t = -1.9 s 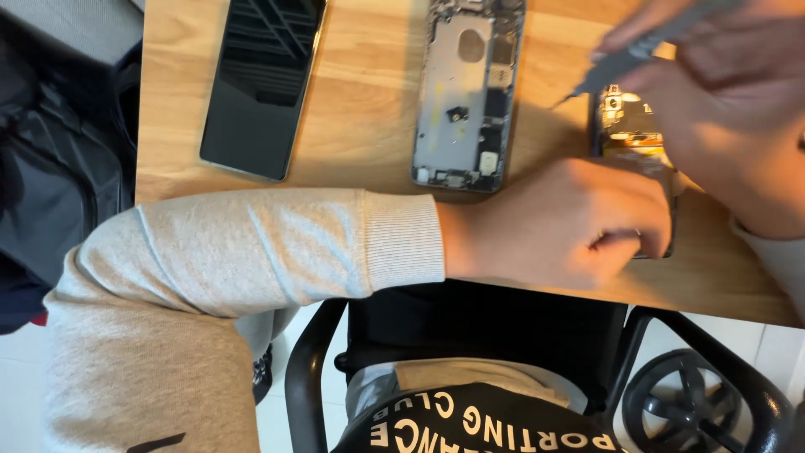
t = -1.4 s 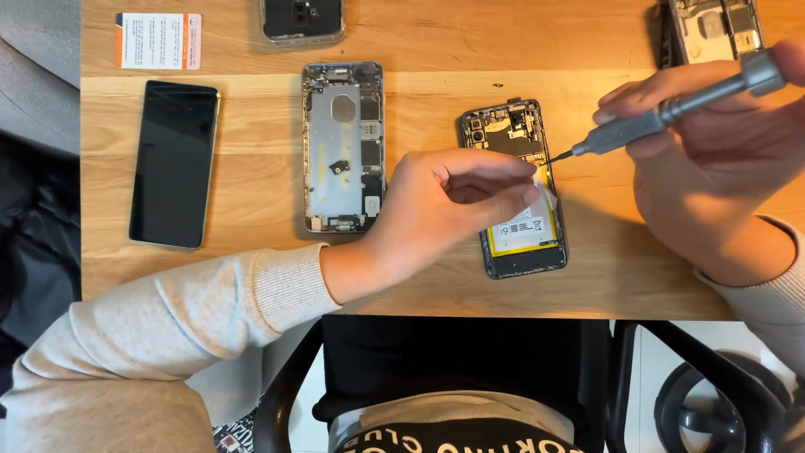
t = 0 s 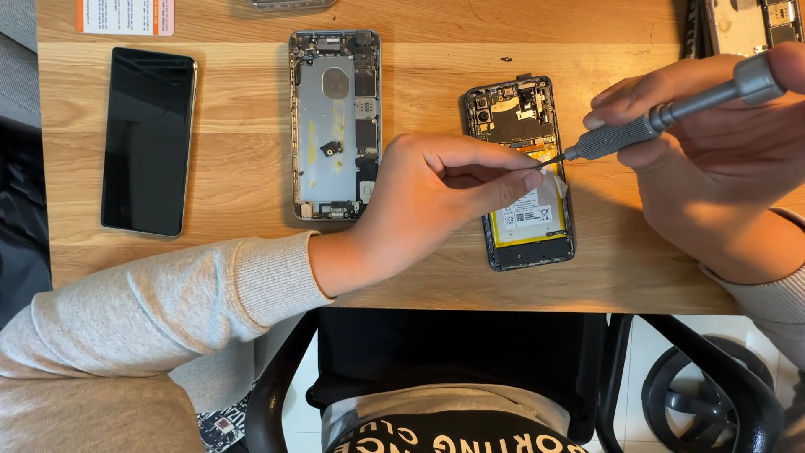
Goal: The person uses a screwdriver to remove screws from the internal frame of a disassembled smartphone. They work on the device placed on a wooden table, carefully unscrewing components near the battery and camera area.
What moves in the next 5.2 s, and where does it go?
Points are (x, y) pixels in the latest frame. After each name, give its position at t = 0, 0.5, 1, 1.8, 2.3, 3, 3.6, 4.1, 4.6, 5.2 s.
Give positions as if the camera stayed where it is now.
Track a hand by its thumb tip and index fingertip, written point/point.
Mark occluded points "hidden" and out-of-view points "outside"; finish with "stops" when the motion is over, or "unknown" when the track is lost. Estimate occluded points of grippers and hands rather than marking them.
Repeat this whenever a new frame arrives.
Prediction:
gray precision screwdriver: (652, 123) (601, 237) (563, 252) (562, 255) (557, 270) (555, 265) (559, 267) (552, 271) (585, 278) (586, 282)
left hand: (532, 183)/(542, 172) (486, 181)/(479, 205) (473, 173)/(459, 215) (471, 173)/(457, 218) (473, 174)/(459, 217) (475, 173)/(462, 215) (476, 174)/(459, 216) (479, 176)/(464, 217) (483, 179)/(467, 214) (475, 183)/(464, 223)
right hand: (627, 125)/(770, 59) (618, 213)/(582, 229) (612, 237)/(551, 247) (602, 246)/(548, 247) (613, 295)/(543, 261) (612, 284)/(548, 259) (609, 283)/(550, 257) (600, 291)/(531, 279) (553, 306)/(574, 263) (573, 284)/(555, 269)

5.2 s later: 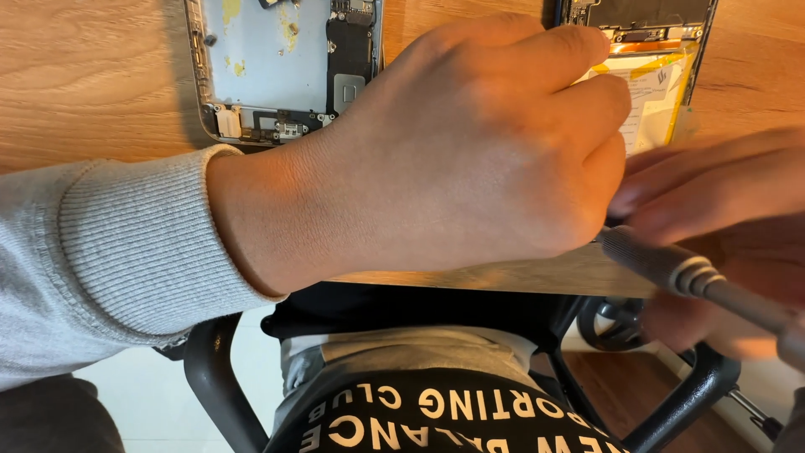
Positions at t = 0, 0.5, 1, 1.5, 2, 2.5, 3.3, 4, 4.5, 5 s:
gray precision screwdriver: (689, 274) (704, 287) (694, 278) (691, 282) (719, 264) (691, 287) (691, 275) (679, 313) (697, 298) (694, 297)
left hand: (575, 98)/(537, 170) (584, 100)/(537, 169) (573, 97)/(537, 170) (582, 93)/(538, 165) (577, 97)/(538, 168) (571, 102)/(536, 165) (595, 97)/(548, 161) (496, 162)/(585, 121) (514, 145)/(577, 124) (542, 141)/(584, 123)
right hand: (663, 271)/(640, 246) (660, 313)/(634, 298) (658, 327)/(666, 265) (705, 332)/(629, 264) (646, 285)/(660, 247) (656, 305)/(626, 270) (672, 282)/(727, 265) (649, 288)/(639, 272) (655, 280)/(667, 266) (665, 278)/(655, 265)

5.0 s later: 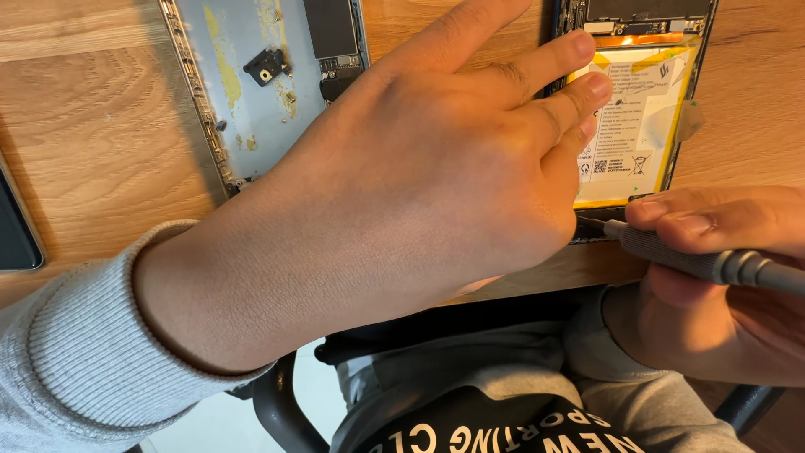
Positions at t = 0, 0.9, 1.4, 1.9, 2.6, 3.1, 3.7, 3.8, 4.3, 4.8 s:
gray precision screwdriver: (732, 267) (737, 275) (762, 250) outside outside outside outside outside outside outside
left hand: (538, 149)/(576, 121) (540, 136)/(581, 120) (577, 167)/(591, 138) (542, 244)/(510, 276) (551, 246)/(493, 316) (643, 213)/(675, 178) (654, 180)/(665, 135) (653, 178)/(664, 137) (655, 188)/(656, 153) (654, 187)/(659, 154)
right hand: (695, 253)/(685, 239) (670, 260)/(703, 236) (606, 184)/(619, 138) outside outside outside outside outside outside outside

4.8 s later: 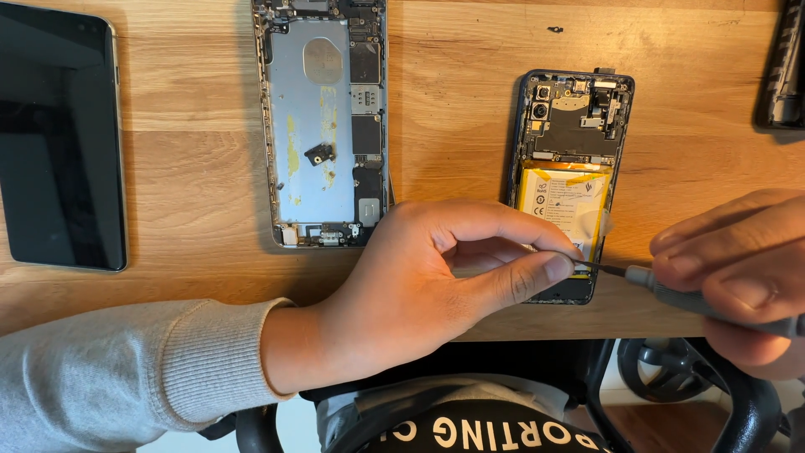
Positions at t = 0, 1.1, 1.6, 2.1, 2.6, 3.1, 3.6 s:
gray precision screwdriver: (711, 306) (743, 277) (752, 56) (746, 48) (718, 66) (701, 87) (709, 85)
left hand: (561, 273)/(574, 252) (556, 274)/(584, 251) (547, 296)/(541, 283) (539, 289)/(539, 280) (542, 292)/(542, 281) (546, 294)/(552, 281) (551, 292)/(551, 282)
right hand: (736, 337)/(730, 296) (756, 281)/(740, 243) (707, 51)/(708, 48) (701, 45)/(698, 48) (663, 68)/(668, 70) (666, 116)/outside (646, 120)/outside

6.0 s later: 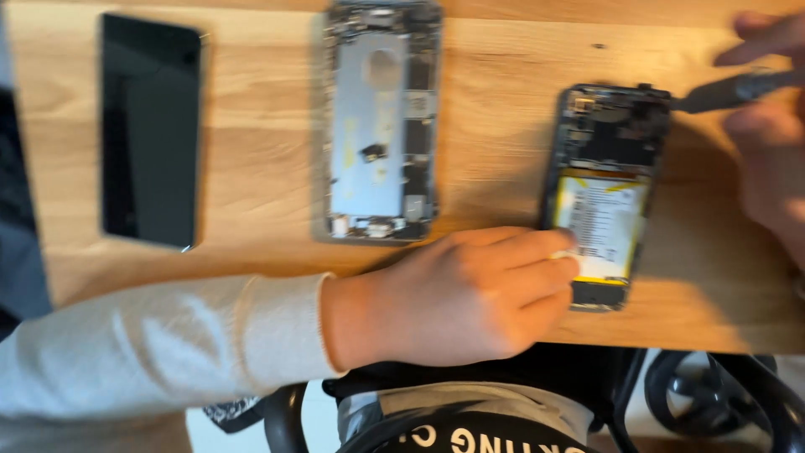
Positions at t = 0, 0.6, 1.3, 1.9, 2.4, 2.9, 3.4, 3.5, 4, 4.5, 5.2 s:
gray precision screwdriver: hidden (746, 68) (380, 156) (622, 72) (565, 76) (504, 81) (437, 86) (431, 78) (447, 57) (804, 26) outside
left hand: (569, 290)/(539, 300) (562, 296)/(532, 308) (551, 330)/(506, 357) (560, 323)/(582, 324) (592, 340)/(601, 308) (401, 255)/(411, 255) (360, 204)/(331, 193) (347, 201)/(325, 198) (335, 201)/(314, 197) (509, 215)/(500, 231) (692, 168)/(720, 142)

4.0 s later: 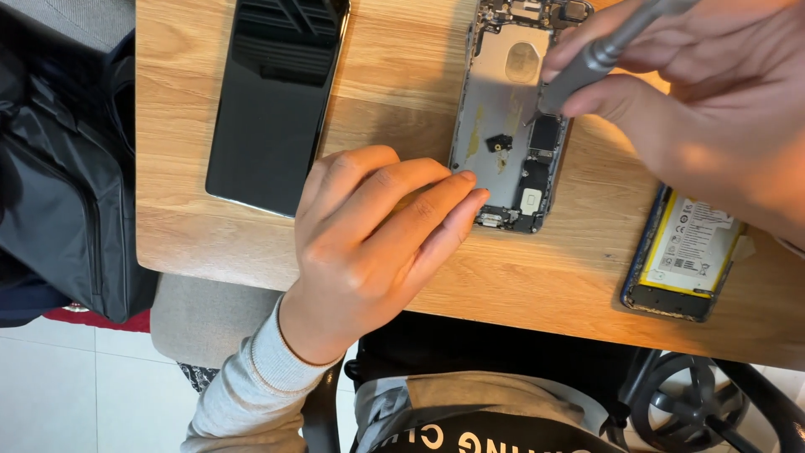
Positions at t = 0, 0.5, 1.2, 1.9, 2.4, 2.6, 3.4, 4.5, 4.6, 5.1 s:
gray precision screwdriver: (596, 58) outside outside outside outside outside outside outside outside outside
left hand: (482, 188)/(465, 182) (686, 220)/(678, 234) outside outside outside outside outside outside outside outside
right hand: (563, 82)/(568, 80) outside outside outside outside outside outside outside outside outside

